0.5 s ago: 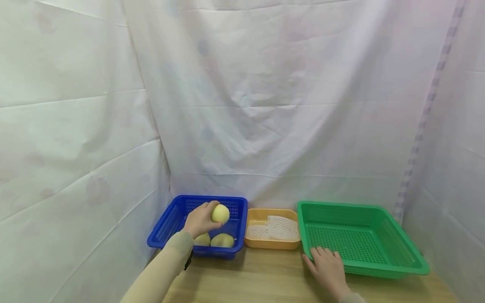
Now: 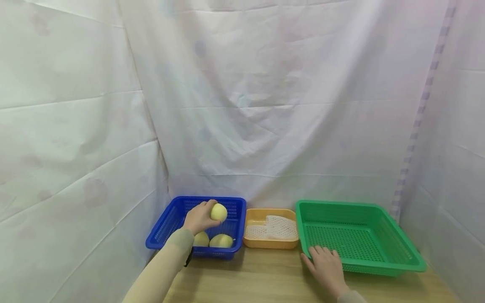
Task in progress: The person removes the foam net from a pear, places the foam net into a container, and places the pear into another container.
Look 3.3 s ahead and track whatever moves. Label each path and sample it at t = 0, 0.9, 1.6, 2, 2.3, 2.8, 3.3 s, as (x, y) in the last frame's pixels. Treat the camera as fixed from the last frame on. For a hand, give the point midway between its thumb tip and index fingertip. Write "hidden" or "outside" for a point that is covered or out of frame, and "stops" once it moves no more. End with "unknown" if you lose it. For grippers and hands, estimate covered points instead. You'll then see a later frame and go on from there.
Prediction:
pale yellow pear: (217, 213) (217, 217) (217, 218) (217, 222) (214, 225) (214, 226) (212, 228)
left hand: (219, 215) (218, 218) (218, 221) (218, 222) (214, 223) (213, 225) (212, 228)

